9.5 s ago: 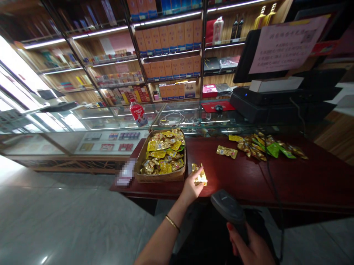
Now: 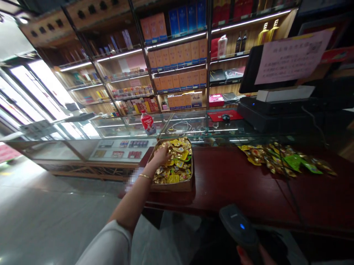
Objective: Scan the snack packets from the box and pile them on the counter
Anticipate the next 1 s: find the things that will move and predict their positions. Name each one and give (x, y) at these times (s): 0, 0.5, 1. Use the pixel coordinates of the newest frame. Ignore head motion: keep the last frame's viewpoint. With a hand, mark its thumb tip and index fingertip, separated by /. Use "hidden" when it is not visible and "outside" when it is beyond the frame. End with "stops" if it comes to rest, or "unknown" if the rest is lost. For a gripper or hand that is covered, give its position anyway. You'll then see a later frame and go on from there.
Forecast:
left hand: (170, 155)/(169, 145) (165, 162)/(165, 155) (193, 177)/(196, 165)

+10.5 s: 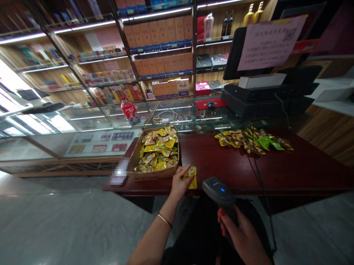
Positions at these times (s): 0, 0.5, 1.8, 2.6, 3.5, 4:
gray handheld barcode scanner: (219, 193) (222, 196) (233, 202) (223, 206) (221, 205) (232, 201)
yellow snack packet: (191, 177) (191, 177) (217, 138) stops
yellow snack packet: hidden hidden hidden (173, 140) (174, 152) (174, 152)
left hand: (193, 176)/(191, 165) (193, 175)/(191, 164) (171, 145)/(174, 136) (167, 149)/(170, 137) (169, 146)/(162, 137) (171, 152)/(159, 137)
right hand: (220, 210)/(219, 218) (223, 212)/(223, 222) (234, 220)/(233, 217) (224, 226)/(223, 217) (223, 225)/(221, 216) (232, 220)/(231, 218)

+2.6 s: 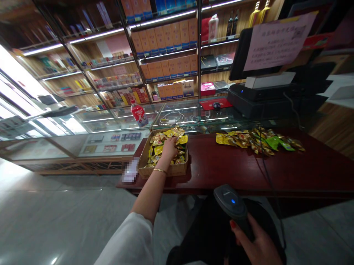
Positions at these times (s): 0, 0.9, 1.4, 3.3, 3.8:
gray handheld barcode scanner: (231, 203) (229, 203) (240, 198) (240, 199) hidden
yellow snack packet: (181, 140) (183, 151) stops
gold snack packet: hidden hidden hidden (204, 162) (212, 130)
left hand: (174, 148)/(177, 137) (176, 146)/(170, 137) (178, 152)/(166, 137) (207, 169)/(208, 156) (218, 144)/(217, 132)
right hand: (232, 222)/(230, 214) (231, 221)/(229, 213) (239, 216)/(239, 215) (241, 215)/(240, 227) unknown

